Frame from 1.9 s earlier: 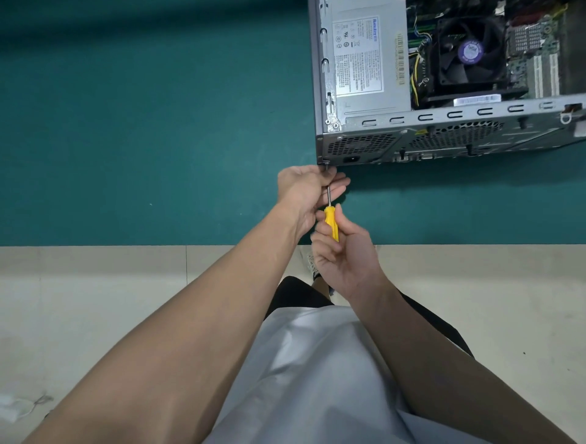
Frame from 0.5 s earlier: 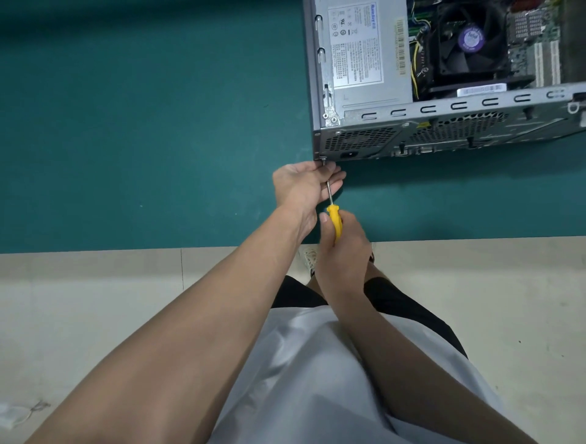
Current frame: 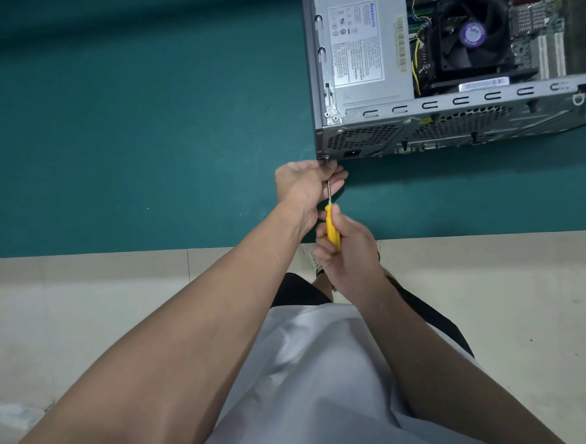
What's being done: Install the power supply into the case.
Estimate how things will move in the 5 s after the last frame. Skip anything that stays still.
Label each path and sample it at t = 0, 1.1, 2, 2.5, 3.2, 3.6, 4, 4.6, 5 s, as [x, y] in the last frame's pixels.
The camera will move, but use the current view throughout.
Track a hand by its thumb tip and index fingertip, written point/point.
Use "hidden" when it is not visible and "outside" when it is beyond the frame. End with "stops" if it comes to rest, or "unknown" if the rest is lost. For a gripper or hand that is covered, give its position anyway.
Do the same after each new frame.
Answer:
yellow-handled screwdriver: [331, 211] [331, 211] [330, 210] [334, 210] [328, 209] [328, 213] [377, 210] outside outside
open computer case: [458, 46] [458, 46] [458, 46] [458, 46] [458, 46] [458, 46] [458, 46] outside outside
left hand: [336, 168]/[334, 168] [337, 167]/[337, 169] [338, 167]/[336, 169] [338, 170]/[337, 169] [338, 167]/[337, 170] [337, 167]/[337, 169] [355, 156]/[342, 175] [489, 106]/[463, 156] outside/[585, 58]
right hand: [331, 208]/[323, 219] [332, 203]/[323, 216] [334, 201]/[321, 216] [335, 206]/[325, 216] [329, 201]/[321, 209] [328, 202]/[325, 222] [366, 210]/[381, 235] outside outside

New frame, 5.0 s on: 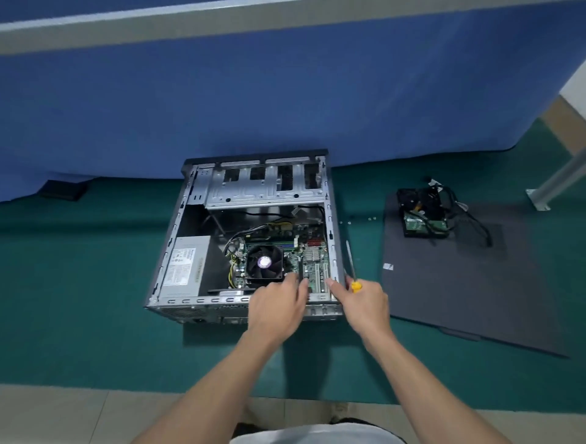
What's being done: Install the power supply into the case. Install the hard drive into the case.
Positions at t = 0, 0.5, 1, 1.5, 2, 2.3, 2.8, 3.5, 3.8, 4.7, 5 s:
yellow-handled screwdriver: [354, 280] [374, 277] [359, 302] stops
hard drive with green circuit board: [423, 213] [423, 213] [423, 213] [420, 212] [411, 248] [427, 230] [427, 230] [413, 249] [415, 247] [410, 178] [388, 162]
black SATA power cable: [438, 200] [438, 200] [438, 200] [438, 200] [438, 200] [438, 200] [438, 200] [438, 200] [438, 200] [497, 280] [444, 247]
black SATA data cable: [465, 211] [465, 211] [465, 211] [465, 211] [465, 211] [459, 225] [465, 234] [399, 252] stops
left hand: [306, 276]/[295, 283] [356, 245]/[334, 220] [355, 220]/[344, 203] [350, 228]/[347, 229] [351, 228]/[347, 230] [382, 224]/[377, 218] [415, 231]/[415, 236] [361, 247]/[361, 251] [360, 245]/[359, 250] [405, 184]/[401, 183] [383, 163]/[378, 167]
right hand: [328, 278]/[348, 302] [380, 286]/[379, 285] [395, 236]/[394, 236] [404, 233]/[425, 225] [414, 260]/[419, 268] [431, 226]/[431, 231] [409, 249]/[405, 248] [388, 265]/[443, 252] [389, 259]/[444, 248] [454, 214]/[442, 228] [459, 180]/[457, 177]

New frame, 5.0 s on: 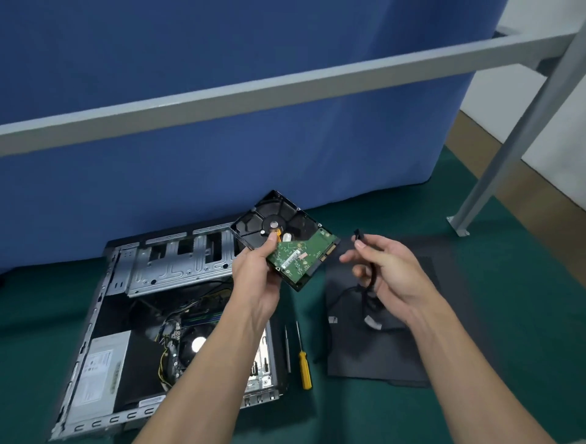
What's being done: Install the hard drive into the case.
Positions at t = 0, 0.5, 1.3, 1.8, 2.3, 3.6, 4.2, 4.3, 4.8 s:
hard drive with green circuit board: [284, 238] [189, 228] [5, 243] outside outside outside outside outside outside
black SATA power cable: [370, 298] [244, 331] outside outside outside outside outside outside outside
left hand: [282, 237]/[283, 237] [182, 214]/[208, 212] [4, 232]/[32, 217] outside [5, 238]/[12, 226] outside outside outside outside
right hand: [354, 244]/[353, 240] [276, 224]/[243, 241] [17, 313]/[46, 297] [45, 301]/[53, 295] [63, 283]/[74, 309] [93, 272]/[103, 326] [60, 291]/[110, 335] [74, 282]/[114, 334] [58, 294]/[119, 334]

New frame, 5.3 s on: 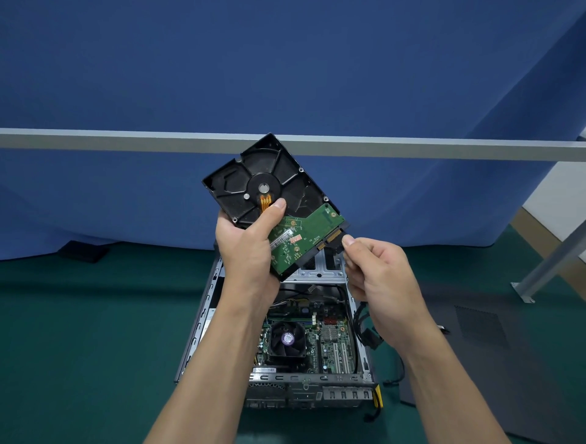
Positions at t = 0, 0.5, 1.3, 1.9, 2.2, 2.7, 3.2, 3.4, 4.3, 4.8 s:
hard drive with green circuit board: [274, 204] [276, 207] [334, 237] [360, 270] [360, 265] [361, 240] [303, 220] [278, 215] [239, 207] [241, 214]
black SATA power cable: [367, 334] [374, 330] [401, 318] [410, 335] [413, 329] [421, 320] [372, 255] [351, 247] [325, 225] [329, 227]
black SATA data cable: [443, 330] [443, 330] [443, 330] [406, 338] [413, 337] [471, 313] [383, 273] [361, 288] [309, 246] [335, 251]
left hand: [287, 202]/[265, 195] [292, 206]/[269, 198] [357, 237]/[323, 233] [379, 271]/[352, 265] [379, 265]/[353, 259] [380, 241]/[353, 232] [324, 219]/[290, 211] [298, 212]/[265, 209] [263, 202]/[228, 202] [264, 208]/[233, 211]
right hand: [343, 237]/[363, 274] [347, 236]/[364, 271] [387, 253]/[386, 279] [429, 324]/[433, 328] [438, 314]/[433, 310] [456, 267]/[450, 265] [352, 272]/[342, 283] [331, 260]/[321, 280] [307, 240]/[297, 262] [308, 236]/[300, 256]

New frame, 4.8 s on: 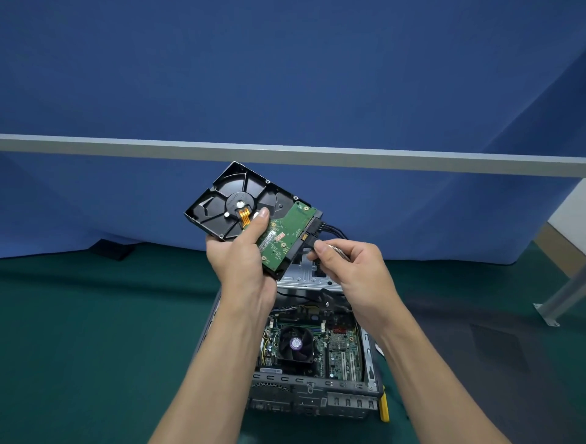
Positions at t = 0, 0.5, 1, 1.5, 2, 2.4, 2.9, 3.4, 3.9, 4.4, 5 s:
hard drive with green circuit board: [254, 217] [257, 224] [260, 232] [267, 234] [291, 262] [284, 266] [260, 242] [256, 265] [292, 323] [325, 317] [333, 310]
black SATA power cable: [335, 232] [337, 235] [334, 240] [369, 278] [380, 305] [364, 301] [342, 282] [322, 305] [326, 348] [314, 363] [318, 369]
black SATA data cable: [337, 252] [343, 253] [342, 256] [377, 287] [405, 307] [366, 312] [327, 250] [312, 304] [331, 354] [331, 361] [332, 352]
left hand: [275, 212]/[247, 214] [278, 222]/[249, 221] [284, 231]/[254, 228] [292, 226]/[267, 241] [321, 249]/[297, 256] [310, 254]/[302, 254] [279, 228]/[269, 235] [268, 260]/[244, 262] [306, 321]/[288, 324] [334, 317]/[322, 310] [341, 303]/[323, 306]
right hand: [315, 239]/[306, 258] [317, 242]/[311, 264] [315, 246]/[312, 266] [384, 275]/[391, 253] [373, 331]/[389, 318] [379, 310]/[375, 307] [320, 239]/[321, 237] [335, 311]/[325, 311] [309, 325]/[308, 331] [329, 319]/[349, 328] [331, 315]/[341, 336]

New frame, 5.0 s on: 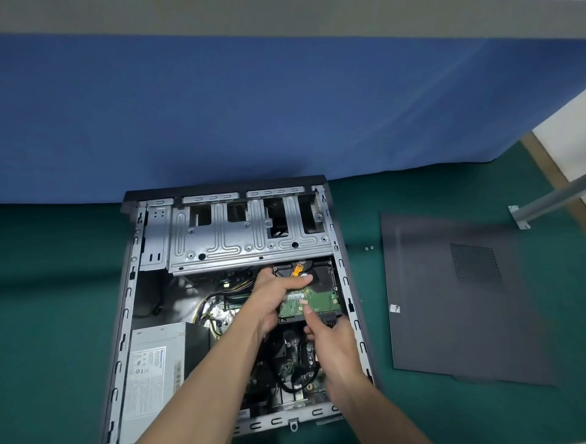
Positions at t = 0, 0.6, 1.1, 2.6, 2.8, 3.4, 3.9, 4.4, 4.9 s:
hard drive with green circuit board: [307, 288] [301, 270] [302, 271] [285, 234] stops
black SATA power cable: [298, 375] [294, 367] [299, 359] [323, 291] [325, 301] [306, 329] [316, 300] [325, 276] [318, 286]
black SATA data cable: [313, 352] [313, 320] [312, 322] [311, 298] [315, 304] [315, 294] [304, 324] [314, 356] [314, 316]
left hand: [317, 279]/[289, 276] [305, 289]/[275, 278] [302, 288]/[276, 274] [318, 346]/[311, 316] [298, 364]/[311, 330] [299, 350]/[291, 339] [305, 315]/[305, 328] [330, 285]/[335, 293] [324, 275]/[323, 285]
right hand: [306, 301]/[318, 311] [303, 290]/[316, 290] [316, 274]/[333, 267] [315, 303]/[308, 308] [316, 316]/[311, 325] [310, 322]/[306, 328] [313, 329]/[316, 298] [283, 387]/[274, 378] [280, 355]/[279, 343]

